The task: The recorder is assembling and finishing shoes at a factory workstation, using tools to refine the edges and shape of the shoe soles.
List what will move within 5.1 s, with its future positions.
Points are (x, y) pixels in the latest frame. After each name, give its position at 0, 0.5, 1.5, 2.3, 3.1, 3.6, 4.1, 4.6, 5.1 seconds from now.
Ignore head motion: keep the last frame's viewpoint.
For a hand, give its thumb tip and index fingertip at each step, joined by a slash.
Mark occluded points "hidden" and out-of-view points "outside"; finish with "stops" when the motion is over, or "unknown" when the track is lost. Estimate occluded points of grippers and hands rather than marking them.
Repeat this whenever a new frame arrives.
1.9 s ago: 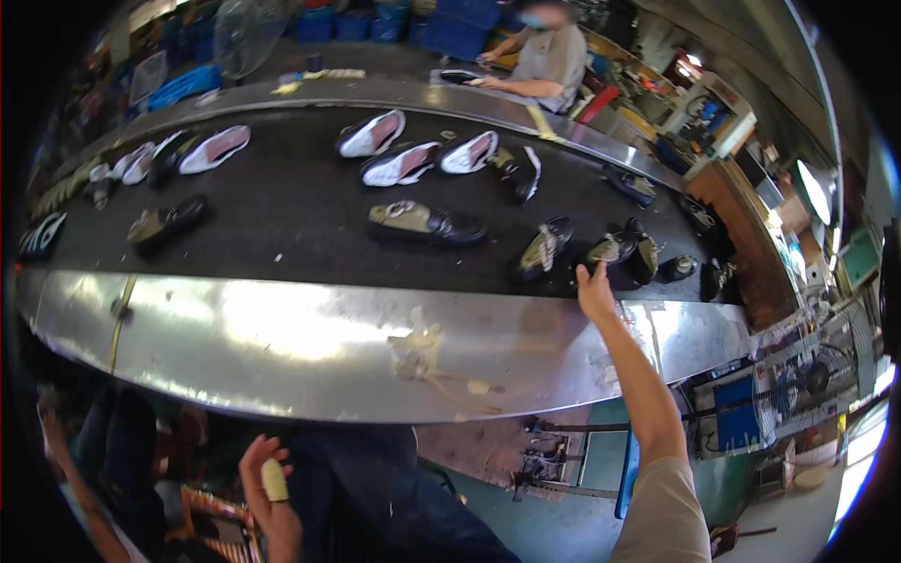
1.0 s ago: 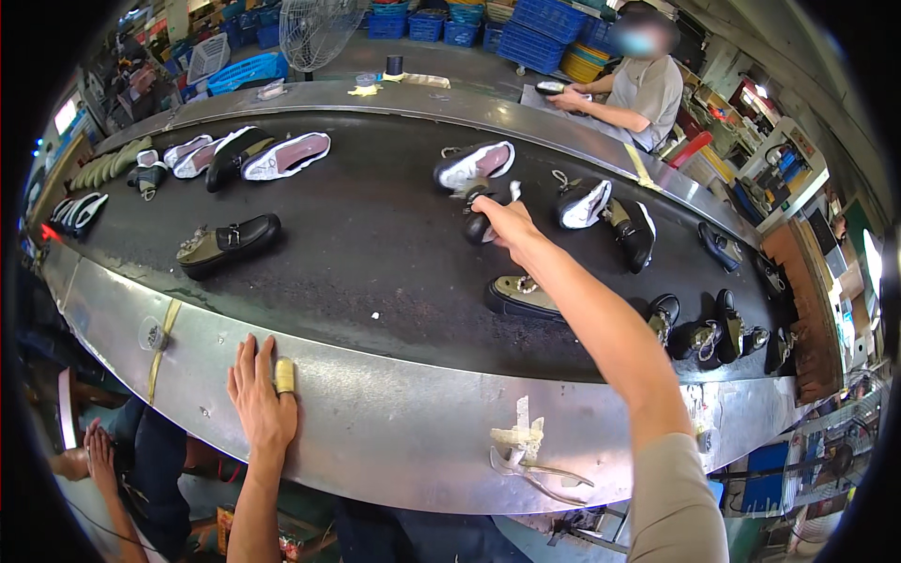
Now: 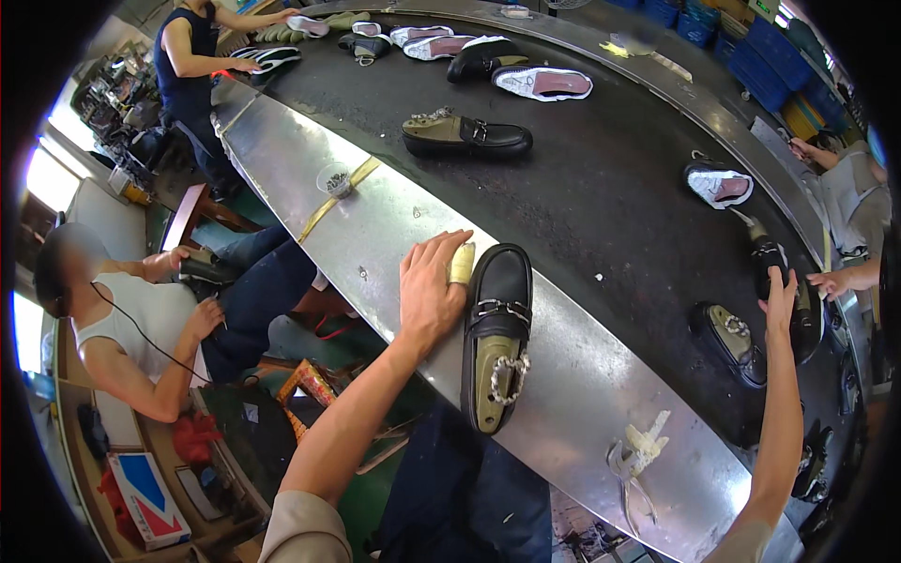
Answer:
black loafer on green last: (770, 267) (539, 546) (486, 549) (485, 544) outside outside (470, 540) (478, 528) (476, 516)
metal lasting pliers: (629, 486) (629, 486) (629, 486) (616, 482) outside outside (514, 540) (487, 544) (475, 555)
left hand: (451, 278)/(464, 235) (428, 274)/(430, 246) (493, 483)/(493, 458) (488, 495)/(498, 468) outside/(498, 533) (490, 557)/(505, 527) (475, 501)/(486, 476) (482, 474)/(493, 453) (440, 510)/(459, 499)
right hand: (769, 266)/(791, 273) (672, 409)/(618, 380) (519, 496)/(520, 482) (601, 500)/(591, 496) outside outside (495, 562)/(509, 554) (509, 557)/(512, 552) outside

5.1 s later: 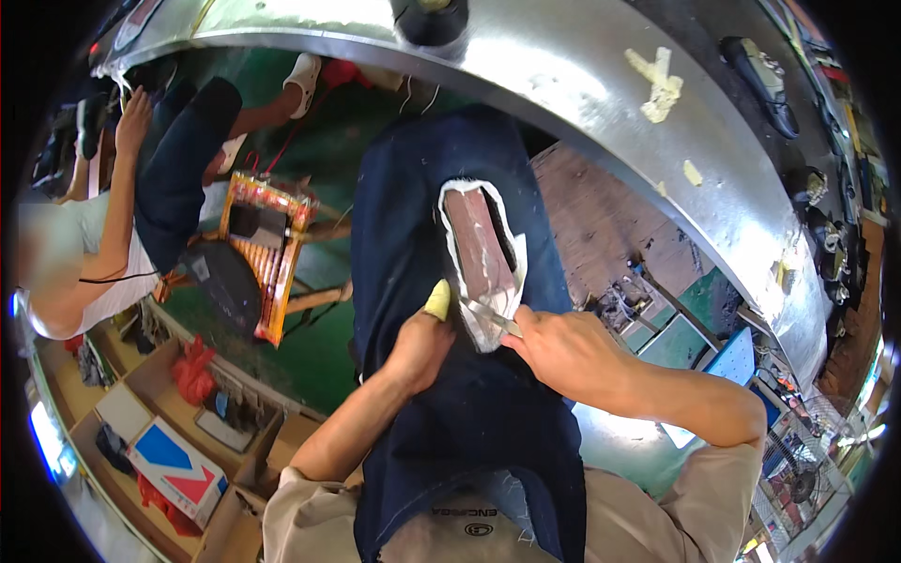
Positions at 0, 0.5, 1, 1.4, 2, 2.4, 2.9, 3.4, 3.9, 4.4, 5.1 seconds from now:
black loafer on green last: (481, 265) (464, 254) (466, 250) (481, 249) (473, 252) (476, 251) (432, 303) (435, 251) (486, 242) (446, 237) (442, 248)
metal lasting pliers: (500, 321) (503, 305) (503, 316) (513, 288) (514, 255) (491, 201) (543, 211) (541, 227) (514, 260) (457, 257) (543, 282)
left hand: (434, 273)/(454, 257) (455, 258)/(478, 267) (462, 302)/(432, 267) (487, 310)/(431, 252) (463, 236)/(430, 182) (476, 242)/(431, 184) (392, 330)/(392, 269) (403, 182)/(424, 172) (449, 219)/(456, 190) (412, 238)/(429, 212) (416, 237)/(411, 204)
right hand: (509, 341)/(535, 335) (495, 326)/(501, 332) (516, 333)/(529, 339) (524, 307)/(539, 290) (521, 272)/(541, 269) (495, 221)/(514, 217) (540, 205)/(534, 225) (539, 247)/(528, 245) (523, 284)/(534, 279) (454, 282)/(480, 282) (536, 292)/(557, 293)

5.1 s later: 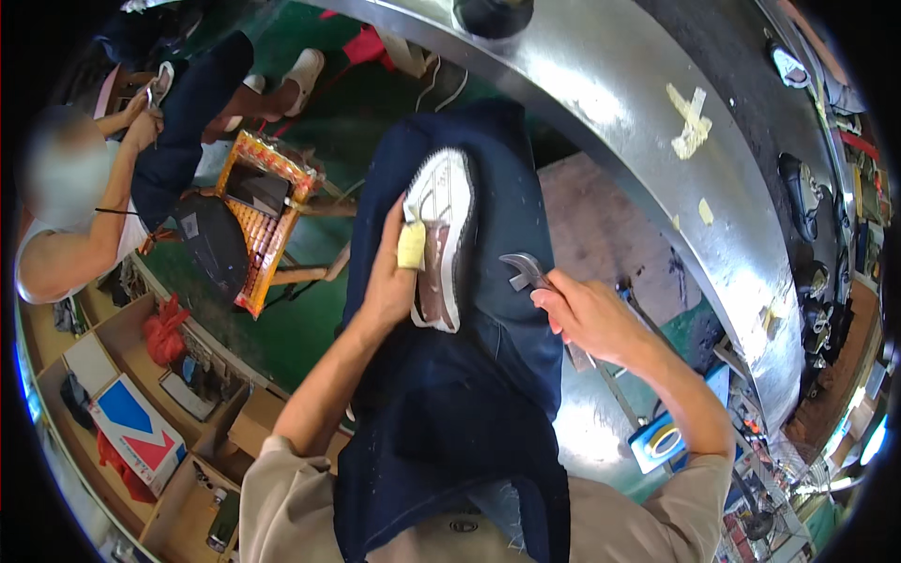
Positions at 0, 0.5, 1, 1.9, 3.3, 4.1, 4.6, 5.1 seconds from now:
black loafer on green last: (493, 15) (493, 15) (493, 15) (493, 15) (493, 15) (493, 15) (493, 15) outside
black loafer on green last: (441, 239) (461, 235) (469, 230) (460, 230) (454, 264) (517, 209) (781, 127) (806, 150)
metal lasting pliers: (541, 286) (492, 299) (477, 272) (475, 267) (708, 207) stops
left hand: (416, 225)/(415, 191) (450, 267)/(421, 208) (493, 306)/(436, 197) (450, 219)/(444, 188) (420, 191)/(456, 196) (425, 173)/(438, 143) (375, 229)/(388, 213) (409, 211)/(423, 196)
right hand: (531, 296)/(550, 299) (498, 316)/(523, 312) (491, 291)/(507, 279) (480, 273)/(470, 275) (446, 333)/(478, 252) (517, 284)/(541, 210) (764, 134)/(773, 144) (463, 26)/outside

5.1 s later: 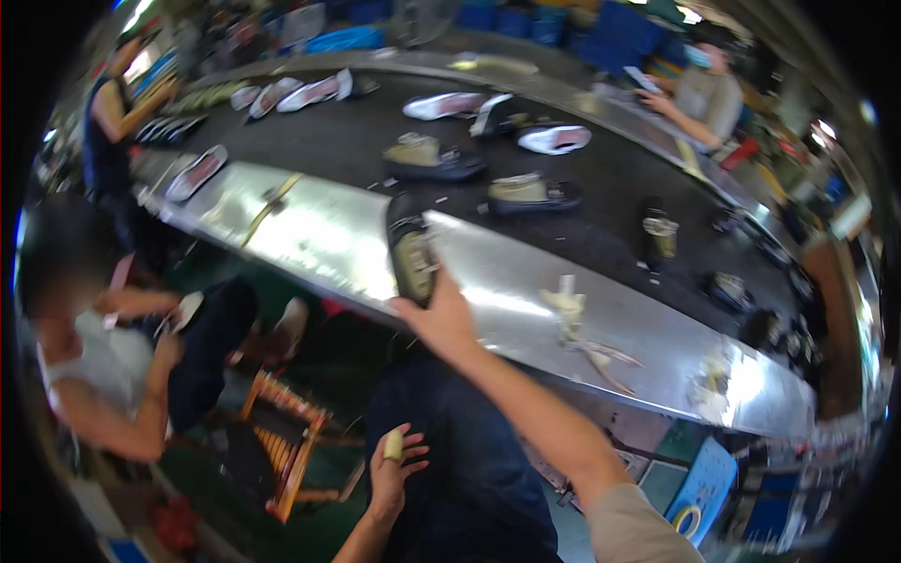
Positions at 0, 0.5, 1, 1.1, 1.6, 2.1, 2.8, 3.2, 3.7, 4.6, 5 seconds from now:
black loafer on green last: (411, 251) (408, 447) (417, 442) (414, 448) (432, 455) (429, 459) (435, 463) (432, 462) (433, 456) stops
metal lasting pliers: (598, 356) (598, 356) (562, 331) (545, 355) (449, 404) (440, 397) (457, 445) (453, 444) (466, 436) (444, 480) (443, 481)
left hand: (393, 440)/(401, 428) (361, 423)/(386, 413) (395, 399)/(392, 376) (396, 412)/(394, 387) (418, 417)/(414, 394) (413, 423)/(406, 403) (425, 441)/(421, 412) (420, 437)/(420, 408) (425, 421)/(434, 399) (432, 442)/(420, 411) (433, 440)/(422, 408)
right hand: (396, 305)/(433, 264) (453, 465)/(448, 419) (547, 355)/(562, 338) (515, 377)/(532, 363) (442, 416)/(446, 394) (429, 413)/(437, 401) (454, 465)/(465, 466) (450, 463)/(462, 458) (466, 460)/(478, 456) (473, 482)/(476, 475) (477, 483)/(475, 474)

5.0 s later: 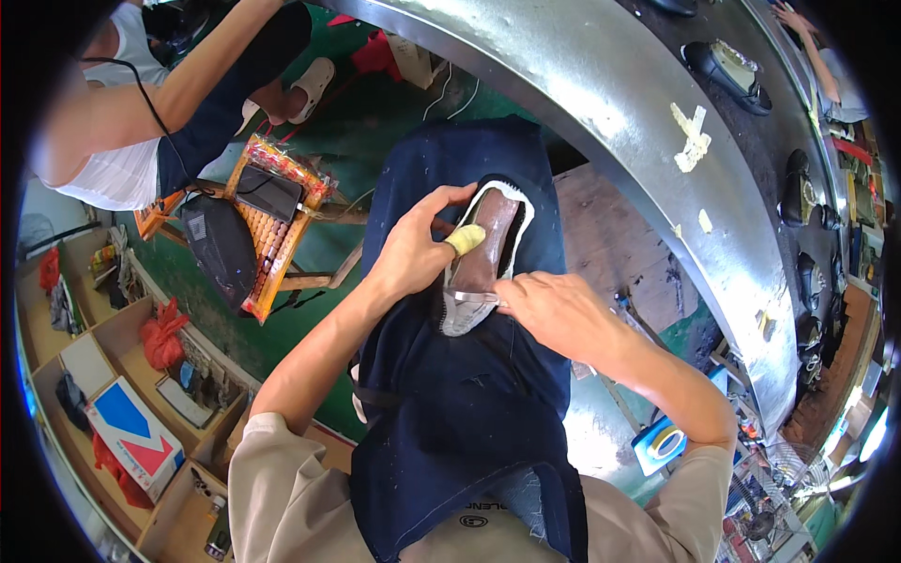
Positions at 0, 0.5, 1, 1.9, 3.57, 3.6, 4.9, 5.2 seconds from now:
black loafer on green last: (483, 256) (490, 261) (474, 255) (485, 258) (470, 261) (459, 262) (380, 260) (468, 270)
metal lasting pliers: (483, 297) (483, 310) (499, 295) (510, 340) hidden hidden (465, 238) (510, 261)
left hand: (481, 236)/(476, 190) (441, 284)/(458, 268) (465, 249)/(488, 266) (471, 275)/(470, 262) (479, 247)/(461, 193) (467, 249)/(446, 195) (329, 241)/(323, 207) (435, 200)/(457, 206)
right hand: (516, 309)/(517, 297) (494, 329)/(518, 321) (493, 324)/(502, 323) (504, 329)/(512, 359) (510, 261)/(519, 247) (489, 256)/(497, 242) (460, 261)/(471, 248) (502, 288)/(512, 285)

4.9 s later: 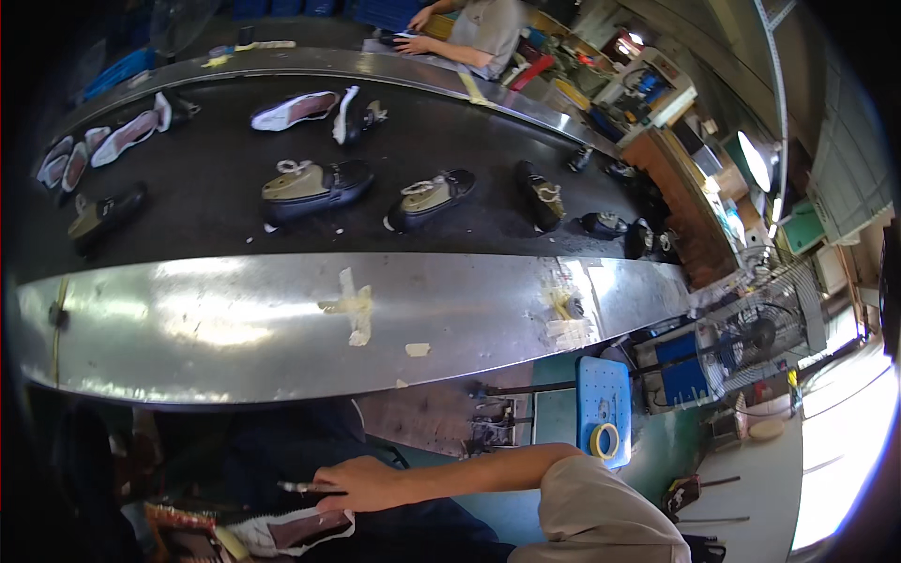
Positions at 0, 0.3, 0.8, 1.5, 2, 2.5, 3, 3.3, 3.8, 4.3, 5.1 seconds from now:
black loafer on green last: (289, 532) (341, 498) (345, 486) (330, 493) (337, 489) (339, 493) (339, 491) (323, 503) (319, 481) (308, 488) (344, 512)
metal lasting pliers: (313, 487) (344, 485) (348, 506) (338, 499) (338, 515) (331, 495) (307, 488) (364, 456) (362, 448) (391, 325) (400, 347)
left hand: (247, 544)/(224, 521) (277, 473)/(295, 463) (307, 490)/(299, 466) (331, 504)/(284, 483) (375, 515)/(292, 482) (303, 490)/(300, 469) (348, 490)/(298, 469) (283, 498)/(302, 467) (274, 496)/(307, 470) (260, 496)/(307, 470) (346, 524)/(317, 488)
right hand: (323, 506)/(324, 487) (359, 503)/(368, 491) (371, 512)/(379, 498) (357, 512)/(372, 508) (361, 513)/(357, 495) (352, 502)/(363, 492) (337, 485)/(339, 466) (366, 449)/(369, 452) (368, 437)/(368, 442) (401, 336)/(400, 316) (321, 507)/(288, 465)

